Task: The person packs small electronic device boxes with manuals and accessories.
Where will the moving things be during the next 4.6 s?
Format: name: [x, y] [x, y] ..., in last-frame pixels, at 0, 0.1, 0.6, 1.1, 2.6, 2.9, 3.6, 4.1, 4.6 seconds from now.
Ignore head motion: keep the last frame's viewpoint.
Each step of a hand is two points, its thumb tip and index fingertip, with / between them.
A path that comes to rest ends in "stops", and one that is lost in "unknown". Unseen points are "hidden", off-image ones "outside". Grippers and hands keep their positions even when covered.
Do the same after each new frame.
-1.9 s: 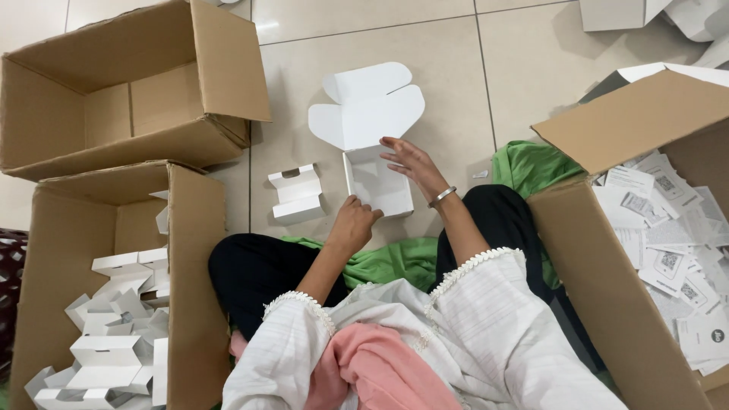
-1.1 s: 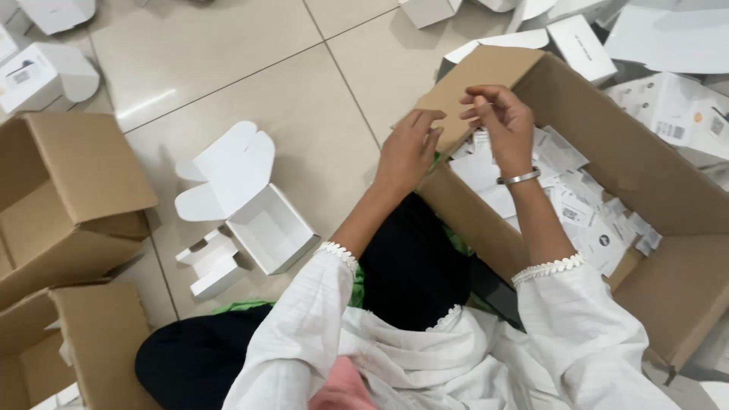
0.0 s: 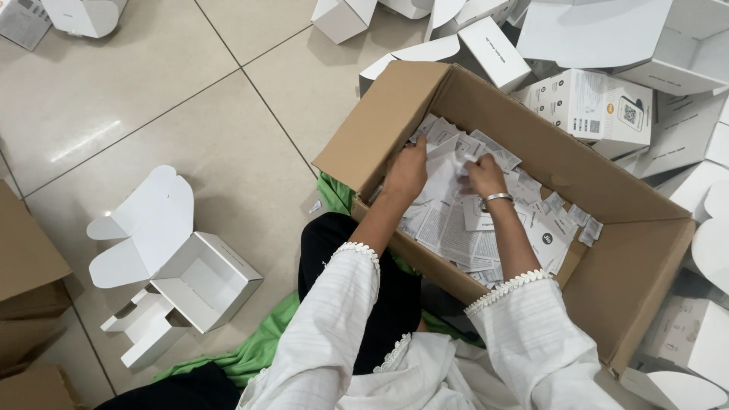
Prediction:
paper manuals with QR code: [442, 159] [446, 160] [443, 150] [448, 148] [451, 159] [451, 163] [455, 144] [444, 152] [448, 156]
left hand: [415, 162]/[419, 144] [424, 154]/[421, 146] [437, 140]/[441, 141] [410, 161]/[412, 135] [416, 165]/[420, 140] [416, 170]/[421, 142] [425, 148]/[431, 110] [428, 151]/[435, 111] [434, 158]/[445, 124]
right hand: [466, 162]/[471, 166] [481, 157]/[480, 161] [483, 139]/[478, 145] [504, 134]/[505, 128] [470, 154]/[483, 146] [459, 181]/[487, 154] [462, 154]/[462, 156] [452, 159]/[464, 159] [451, 155]/[462, 135]

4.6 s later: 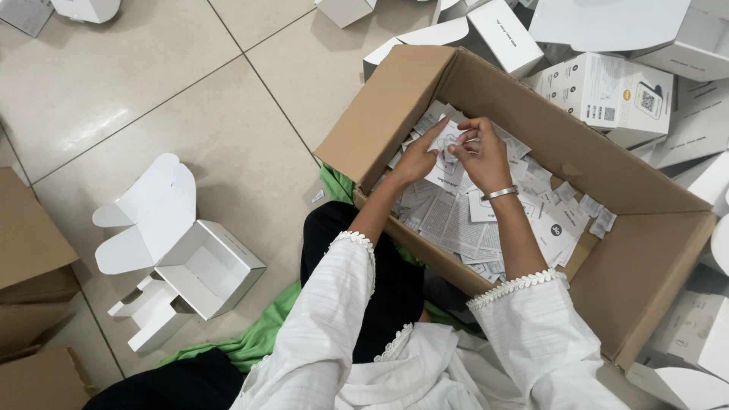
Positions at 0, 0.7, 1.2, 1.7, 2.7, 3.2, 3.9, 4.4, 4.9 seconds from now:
white device box with hinged lid: [207, 266] [207, 266] [207, 266] [208, 265] [204, 281] [211, 272] [224, 268] stops
paper manuals with QR code: [449, 148] [330, 194] [198, 281] [220, 265] hidden hidden hidden hidden hidden
folded white cardboard insert: [149, 311] [149, 311] [149, 311] [149, 311] [201, 272] [216, 265] [226, 257] stops
left hand: [435, 151]/[445, 116] [323, 192]/[310, 158] [203, 281]/[186, 271] [214, 277]/[198, 258] [215, 304]/[207, 282] [234, 288]/[235, 278] [223, 274]/[223, 263] [219, 282]/[219, 268] [222, 286]/[222, 272]
right hand: [451, 147]/[462, 126] [329, 190]/[330, 167] [221, 298]/[203, 275] [245, 305]/[235, 294] [239, 267]/[238, 262] [246, 295]/[240, 294] [258, 306]/[248, 306] [262, 306]/[251, 307] [252, 316]/[242, 306]

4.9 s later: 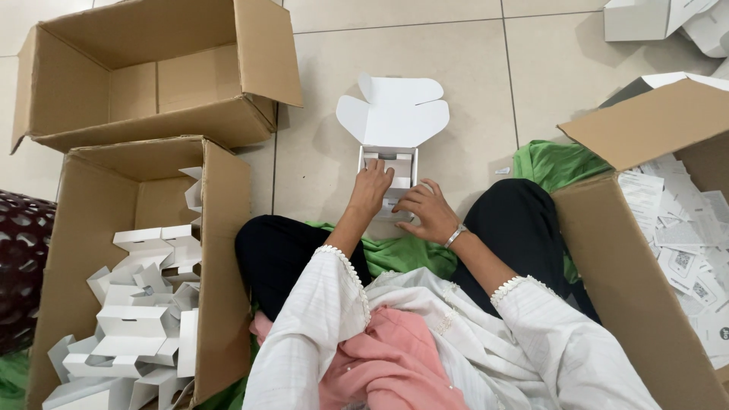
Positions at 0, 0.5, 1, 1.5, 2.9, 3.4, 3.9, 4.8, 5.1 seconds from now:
folded white cardboard insert: [388, 170] [382, 187] stops
folded white cardboard insert: [194, 189] [194, 189] [198, 187] [238, 124] [176, 233] stops
brown carton of white inserts: [141, 271] [141, 271] [141, 271] [141, 271] [141, 271] [147, 276] [147, 315] [137, 302] [137, 302]
empty brown cardboard carton: [155, 73] [155, 73] [155, 73] [155, 73] [155, 73] [155, 73] [155, 73] [287, 47] [297, 41]
maroon perforated plastic basket: [23, 268] [23, 268] [23, 268] [23, 268] [23, 268] outside outside outside [18, 94]
left hand: [375, 190]/[385, 178] [286, 152]/[284, 136] [196, 197]/[197, 205] [208, 148]/[222, 154] [75, 186]/[24, 181] outside outside [126, 99]/[129, 95] [179, 168]/[183, 159]
right hand: [399, 226]/[397, 214] [338, 208]/[337, 196] [241, 232]/[233, 220] [296, 183]/[296, 167] [220, 215]/[214, 200] [224, 288]/[203, 291] [204, 291]/[189, 285] [258, 21]/[266, 10] [248, 86]/[263, 63]

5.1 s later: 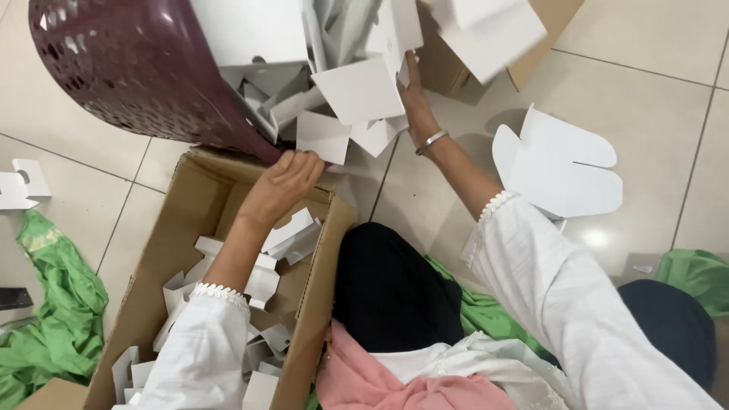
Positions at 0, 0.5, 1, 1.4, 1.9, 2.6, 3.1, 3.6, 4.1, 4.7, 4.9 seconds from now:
white device box with hinged lid: [538, 214] [538, 214] [538, 214] [538, 214] [537, 255] [542, 302] outside stops
maroon perforated plastic basket: [160, 68] [139, 69] [195, 113] stops
white cardboard cover insert with finger holes: hidden [574, 120] [574, 120] [571, 120] [646, 162] [497, 191] [512, 226] [509, 263] [513, 264] [523, 265] [523, 265]
white cardboard cover insert with finger holes: [490, 32] [490, 32] [490, 32] [490, 32] [564, 117] [485, 166] stops
left hand: [298, 169]/[305, 161] [291, 158]/[283, 143] [442, 153]/[443, 143] [472, 210]/[486, 164] [485, 221]/[487, 199] [472, 247]/[466, 232] [515, 206]/[497, 213] [535, 233]/[527, 218] [520, 237]/[528, 234] [525, 239]/[534, 236] [528, 241]/[539, 239]
right hand: [391, 79]/[410, 48] [406, 132]/[392, 122] [425, 221]/[420, 218] [554, 165]/[557, 144] [672, 173]/[664, 167] [554, 188]/[541, 199] [540, 269]/[545, 260] [554, 263]/[547, 252] [549, 248]/[539, 246] [556, 245]/[555, 238] [559, 246]/[557, 239]

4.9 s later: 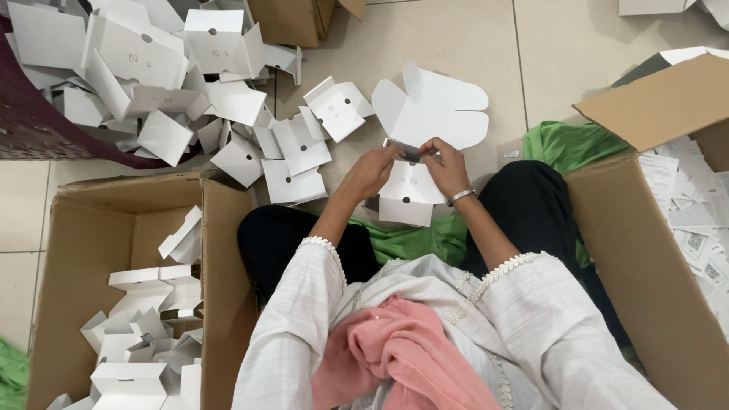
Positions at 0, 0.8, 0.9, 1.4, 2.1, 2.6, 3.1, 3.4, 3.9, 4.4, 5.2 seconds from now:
white device box with hinged lid: [408, 191] [408, 191] [408, 191] [408, 191] [408, 191] [408, 191] [421, 167] [430, 182] [460, 178] [459, 182] [469, 183]
white cardboard cover insert with finger holes: [409, 187] [404, 175] [403, 173] [405, 173] [411, 173] [408, 176] [409, 174] [412, 178] [416, 176] [416, 176] hidden
left hand: [391, 158]/[401, 153] [387, 140]/[397, 135] [390, 138]/[397, 133] [389, 146]/[397, 141] [388, 157]/[395, 153] [389, 162]/[398, 154] [388, 151]/[378, 145] [381, 146]/[380, 151] [367, 133]/[371, 117] [382, 164]/[381, 132] [377, 149]/[392, 146]
right hand: [425, 157]/[421, 152] [420, 145]/[416, 141] [420, 145]/[415, 141] [421, 144]/[415, 143] [415, 152]/[414, 139] [410, 157]/[404, 153] [409, 199]/[443, 134] [423, 201]/[425, 159] [452, 163]/[460, 155] [481, 135]/[463, 141] [457, 140]/[451, 155]

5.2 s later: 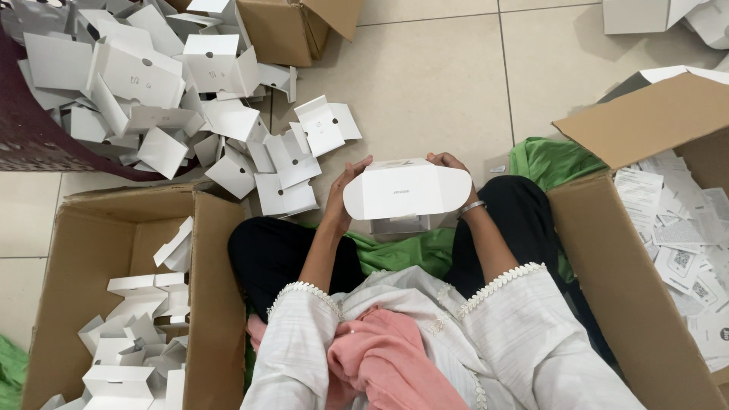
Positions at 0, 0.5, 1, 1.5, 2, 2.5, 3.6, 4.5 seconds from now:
white device box with hinged lid: [401, 197] [400, 198] [396, 201] [400, 173] [395, 160] [384, 156] hidden hidden
white device box with hinged lid: [636, 16] [636, 16] [636, 16] [636, 16] [636, 16] [636, 16] [636, 16] [509, 44]
left hand: [351, 162]/[369, 159] [364, 176]/[370, 167] [373, 204]/[378, 178] [386, 169]/[382, 147] [379, 158]/[372, 149] [376, 155]/[371, 156] [420, 94]/[418, 80] [441, 110]/[451, 79]
right hand: [430, 154]/[426, 168] [426, 162]/[424, 164] [419, 178]/[422, 164] [411, 161]/[416, 142] [408, 167]/[427, 139] [399, 175]/[427, 137] [417, 30]/outside [474, 107]/[480, 99]

